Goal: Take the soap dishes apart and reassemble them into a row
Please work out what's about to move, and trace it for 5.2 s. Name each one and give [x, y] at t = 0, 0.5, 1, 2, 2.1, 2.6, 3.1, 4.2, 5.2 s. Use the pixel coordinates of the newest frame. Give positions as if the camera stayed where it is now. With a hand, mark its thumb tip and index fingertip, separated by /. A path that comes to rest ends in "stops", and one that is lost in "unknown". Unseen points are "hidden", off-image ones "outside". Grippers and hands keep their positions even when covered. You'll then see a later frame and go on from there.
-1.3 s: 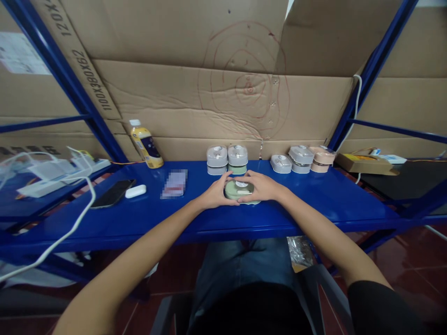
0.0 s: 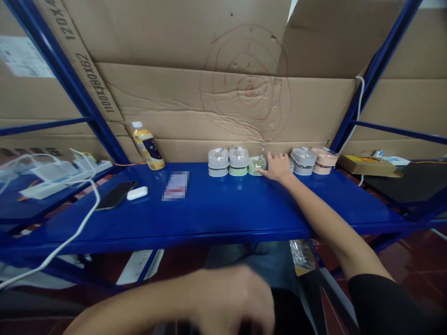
gray soap dish: [282, 171] [280, 176] [252, 195] [232, 167] [238, 179] [245, 191] [244, 191] [257, 157] [258, 157]
gray soap dish: [303, 156] [303, 156] [303, 156] [303, 156] [303, 156] [303, 156] [303, 156] [303, 156] [300, 147]
clear soap dish lid: [281, 167] [280, 172] [252, 190] [265, 164] [266, 163] [247, 181] [245, 188] [257, 154] [257, 153]
right hand: [256, 169]/[269, 154] [271, 180]/[283, 169] [251, 204]/[247, 180] [257, 166]/[258, 156] [258, 165]/[259, 155] [245, 198]/[238, 173] [244, 206]/[234, 179] [255, 148]/[265, 151] [295, 151]/[306, 141]

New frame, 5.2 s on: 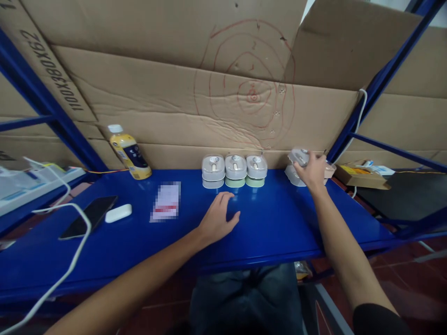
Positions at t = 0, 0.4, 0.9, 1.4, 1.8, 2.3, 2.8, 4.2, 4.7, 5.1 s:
gray soap dish: [294, 177] [247, 203] [238, 206] [240, 206] [236, 195] [245, 207] [244, 209] [281, 183] [293, 194] [293, 194]
gray soap dish: [300, 158] [299, 177] [299, 177] [299, 177] [299, 177] [299, 177] [299, 177] [299, 177] [302, 194] [263, 212]
clear soap dish lid: hidden [251, 197] [243, 206] [264, 191] [267, 189] [268, 182] [244, 204] [276, 174] stops
clear soap dish lid: [300, 155] [298, 173] [298, 173] [298, 173] [298, 173] [298, 173] [298, 173] hidden [303, 192] [264, 209]
left hand: [237, 211]/[236, 196] [243, 223]/[233, 181] [242, 227]/[235, 188] [240, 221]/[241, 201] [235, 208]/[234, 199] [241, 219]/[242, 205] [241, 224]/[233, 185] [237, 213]/[234, 194] [238, 214]/[234, 193] [244, 230]/[240, 191]
right hand: [295, 162]/[306, 152] [258, 216]/[254, 189] [244, 225]/[236, 191] [257, 201]/[253, 183] [261, 193]/[262, 187] [258, 187]/[261, 174] [241, 218]/[236, 191] [273, 179]/[282, 168] [296, 197]/[308, 183] [260, 218]/[260, 190]

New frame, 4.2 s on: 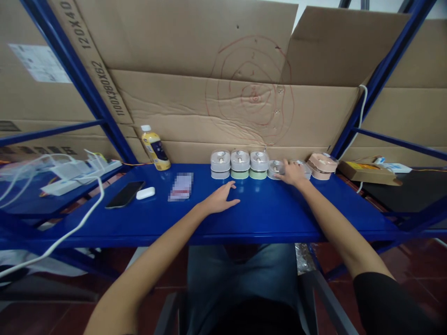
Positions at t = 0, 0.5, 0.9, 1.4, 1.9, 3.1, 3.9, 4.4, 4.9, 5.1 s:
gray soap dish: [304, 169] [302, 185] [261, 198] [244, 195] [245, 193] [264, 190] [277, 161] stops
pink soap dish: [323, 162] [323, 162] [323, 162] [323, 162] [323, 162] [323, 162] [323, 162] [321, 162] [279, 180] [250, 195]
clear soap dish lid: hidden [302, 183] [261, 193] [270, 173] [272, 173] [265, 187] [277, 157] [278, 158] hidden hidden
clear soap dish lid: hidden hidden hidden hidden hidden hidden hidden [322, 159] [280, 176] [250, 190]
left hand: [240, 200]/[238, 184] [240, 201]/[238, 184] [245, 213]/[242, 181] [244, 204]/[245, 197] [243, 203]/[242, 193] [243, 203]/[237, 175] [240, 197]/[236, 176] [240, 198]/[236, 178] [243, 206]/[239, 177] [242, 210]/[241, 178]
right hand: [276, 173]/[285, 163] [296, 189]/[309, 176] [259, 203]/[260, 181] [261, 180]/[265, 169] [262, 178]/[264, 169] [266, 200]/[265, 176] [287, 150]/[296, 152] [316, 164]/[329, 158] [287, 191]/[286, 169] [260, 208]/[253, 185]

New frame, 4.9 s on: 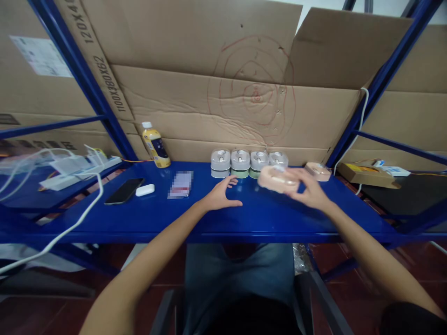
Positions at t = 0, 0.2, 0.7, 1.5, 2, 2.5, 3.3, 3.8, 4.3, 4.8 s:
pink soap dish: [279, 181] [250, 194] [242, 194] [237, 171] [247, 194] [245, 195] [302, 194] [296, 171] stops
pink soap dish: [318, 171] [318, 171] [318, 171] [318, 171] [318, 171] [318, 171] [318, 171] [318, 171] [319, 171] [288, 180]
clear soap dish lid: [279, 176] [250, 190] [242, 190] [277, 168] [263, 177] [245, 191] [303, 190] [296, 167] stops
clear soap dish lid: hidden hidden hidden hidden hidden hidden hidden hidden [317, 168] [285, 177]
left hand: [242, 205]/[239, 176] [241, 210]/[241, 177] [243, 208]/[241, 178] [230, 182]/[234, 179] [241, 205]/[241, 182] [242, 208]/[239, 177] [241, 200]/[239, 181] stops
right hand: [286, 191]/[286, 170] [259, 208]/[252, 185] [243, 205]/[238, 178] [270, 165]/[267, 163] [255, 187]/[255, 170] [241, 208]/[239, 183] [298, 198]/[304, 183] [295, 165]/[300, 166] [311, 175]/[318, 170] unknown

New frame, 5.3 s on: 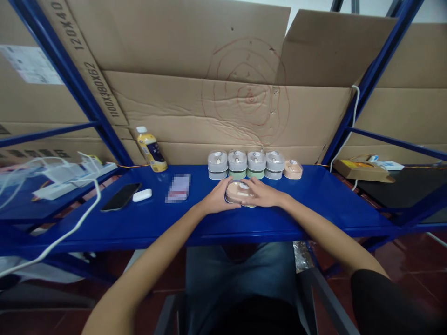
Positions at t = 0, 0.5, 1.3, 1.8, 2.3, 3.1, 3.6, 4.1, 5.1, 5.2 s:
pink soap dish: [293, 169] [293, 169] [293, 169] [293, 169] [293, 169] [293, 169] [293, 169] [293, 169] [286, 175] [284, 173]
pink soap dish: [240, 193] [244, 195] [244, 191] [244, 192] [243, 193] [300, 147] [291, 161] [293, 161] [288, 161] [286, 160]
clear soap dish lid: [240, 189] [264, 165] [271, 165] [256, 177] [243, 189] [300, 144] [291, 157] [292, 158] [287, 157] [285, 157]
left hand: [241, 208]/[236, 177] [240, 201]/[244, 196] [237, 196]/[240, 193] [240, 201]/[238, 187] [242, 205]/[234, 175] [237, 195]/[232, 175] [236, 195]/[232, 177] [236, 196]/[233, 181] stops
right hand: [243, 204]/[239, 182] [265, 171]/[263, 163] [265, 170]/[265, 161] [253, 189]/[252, 171] [245, 205]/[240, 184] [292, 150]/[308, 143] [291, 151]/[300, 154] [296, 157]/[299, 161] [282, 163]/[292, 158] [280, 163]/[290, 158]

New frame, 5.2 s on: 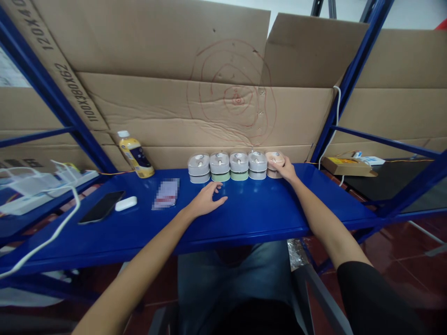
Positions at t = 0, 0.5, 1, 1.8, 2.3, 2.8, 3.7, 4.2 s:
pink soap dish: [275, 160] [273, 160] [263, 153] [232, 197] [234, 192] [227, 184] [234, 195] [234, 196]
clear soap dish lid: [275, 156] [273, 157] [263, 149] [233, 194] [257, 174] [259, 172] [235, 192] [235, 193]
left hand: [227, 198]/[224, 186] [226, 198]/[224, 187] [228, 196]/[222, 179] [234, 212]/[229, 181] [230, 200]/[233, 196] [222, 189]/[224, 190] [237, 209]/[227, 178] [236, 210]/[226, 178]
right hand: [271, 163]/[281, 157] [267, 168]/[280, 153] [268, 160]/[273, 147] [234, 213]/[227, 182] [252, 182]/[251, 175] [253, 177]/[253, 173] [235, 210]/[227, 188] [234, 211]/[227, 189]

